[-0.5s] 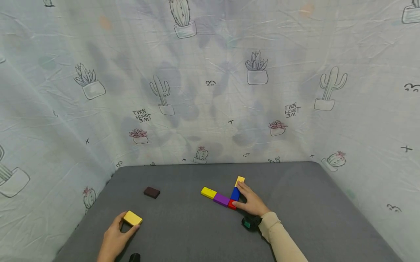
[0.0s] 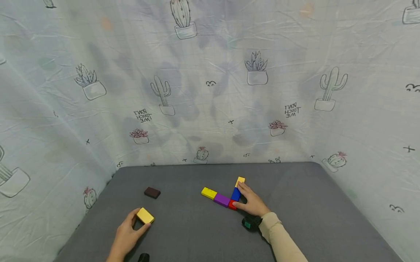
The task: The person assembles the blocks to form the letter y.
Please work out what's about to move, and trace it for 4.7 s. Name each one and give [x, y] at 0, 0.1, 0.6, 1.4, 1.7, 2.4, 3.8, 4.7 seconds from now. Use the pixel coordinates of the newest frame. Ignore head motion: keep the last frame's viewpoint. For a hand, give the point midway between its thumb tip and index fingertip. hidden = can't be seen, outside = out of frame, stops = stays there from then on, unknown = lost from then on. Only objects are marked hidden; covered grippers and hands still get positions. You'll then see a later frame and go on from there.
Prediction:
pale yellow block: [145, 216] [147, 215] [168, 212] [209, 218] [222, 218] [229, 218] [228, 215] [228, 215]
left hand: [142, 218] [144, 216] [165, 213] [207, 219] [221, 219] [228, 220] [211, 209] [153, 198]

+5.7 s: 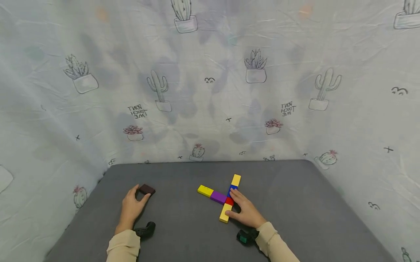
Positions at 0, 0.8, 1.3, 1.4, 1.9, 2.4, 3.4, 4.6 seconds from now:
dark brown block: [147, 190] [146, 191] [139, 190] [140, 192] [151, 192] [167, 191] [209, 214] [218, 227]
left hand: [140, 191] [141, 191] [134, 192] [134, 192] [146, 193] [163, 192] [207, 213] [217, 227]

